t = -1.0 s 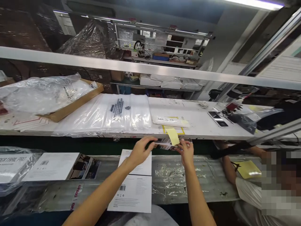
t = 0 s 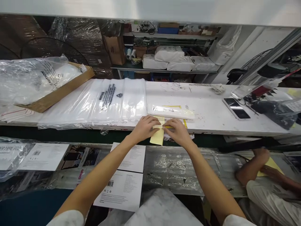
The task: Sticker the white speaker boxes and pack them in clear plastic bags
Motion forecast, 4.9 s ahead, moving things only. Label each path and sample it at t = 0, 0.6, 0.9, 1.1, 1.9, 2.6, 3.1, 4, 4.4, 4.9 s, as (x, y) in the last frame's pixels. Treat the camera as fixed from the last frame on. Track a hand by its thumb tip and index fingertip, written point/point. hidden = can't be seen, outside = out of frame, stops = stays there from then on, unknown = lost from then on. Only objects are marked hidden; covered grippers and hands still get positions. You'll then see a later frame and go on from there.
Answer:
white speaker box: (130, 158) (130, 158) (130, 158) (130, 158) (130, 158) (130, 158) (130, 158) (123, 155) (120, 156) (118, 157)
left hand: (159, 128)/(160, 125) (159, 128)/(159, 126) (158, 128)/(159, 126) (158, 128)/(159, 126) (160, 131)/(160, 125) (160, 126)/(160, 122) (124, 136)/(132, 132) (113, 160)/(113, 147) stops
right hand: (164, 128)/(162, 127) (163, 128)/(162, 127) (164, 127)/(163, 128) (164, 129)/(163, 130) (164, 129)/(161, 127) (171, 116)/(175, 94) (171, 117)/(179, 101) (122, 158)/(120, 154) (121, 158)/(118, 155) (120, 176)/(120, 178)

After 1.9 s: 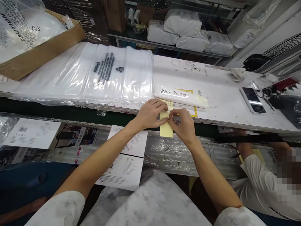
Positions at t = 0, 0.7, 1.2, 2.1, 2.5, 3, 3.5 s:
white speaker box: (131, 143) (131, 143) (131, 143) (131, 137) (133, 137) (136, 137) (137, 137)
left hand: (167, 117)/(167, 111) (168, 112)/(168, 107) (128, 120)/(137, 116) (112, 143)/(111, 129) (112, 143)/(111, 129) (110, 143)/(112, 129) (109, 144)/(112, 128)
right hand: (172, 116)/(170, 113) (181, 102)/(194, 73) (188, 102)/(204, 81) (122, 141)/(120, 138) (121, 141)/(118, 139) (120, 160)/(120, 162) (114, 172)/(114, 173)

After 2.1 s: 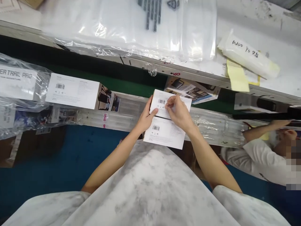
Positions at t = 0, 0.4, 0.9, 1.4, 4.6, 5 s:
white speaker box: (170, 105) (171, 105) (171, 105) (171, 106) (166, 100) (166, 100)
clear plastic bag: hidden hidden hidden hidden (156, 162) (194, 183)
left hand: (157, 109)/(153, 94) (157, 108)/(153, 94) (158, 108)/(154, 94) (158, 108)/(154, 94) (44, 194)/(71, 150) unknown
right hand: (168, 107)/(169, 103) (167, 107)/(166, 104) (173, 123)/(172, 125) (161, 134)/(160, 134) (196, 114)/(191, 114) (218, 157)/(212, 149)

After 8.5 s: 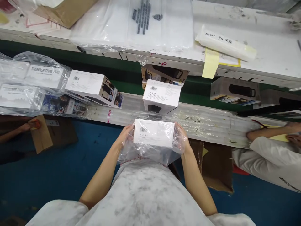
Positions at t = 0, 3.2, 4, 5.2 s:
white speaker box: (154, 134) (127, 119) (114, 104) (122, 109)
clear plastic bag: (153, 148) (125, 129) (112, 108) (117, 104)
left hand: (135, 124)/(135, 129) (107, 123)/(104, 113) (88, 105)/(92, 108) (142, 133)/(141, 129)

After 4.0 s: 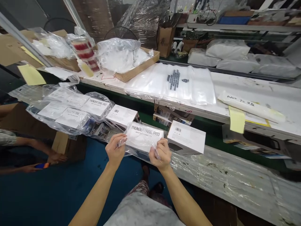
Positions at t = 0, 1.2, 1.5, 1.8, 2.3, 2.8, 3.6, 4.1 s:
white speaker box: (186, 139) (186, 139) (186, 139) (186, 139) (186, 139) (186, 139) (217, 170) (212, 168)
clear plastic bag: hidden outside outside (234, 218) (228, 215) (188, 158) (224, 198) (217, 186)
left hand: (126, 138)/(127, 140) (177, 185)/(174, 178) (219, 208)/(201, 165) (223, 195)/(199, 183) (226, 199)/(206, 190) (183, 133)/(176, 137) (206, 178)/(194, 176) (196, 148)/(187, 153)
right hand: (152, 147)/(156, 158) (211, 216)/outside outside outside outside (208, 150)/(206, 158) (248, 185)/(254, 201) (242, 179)/(239, 182)

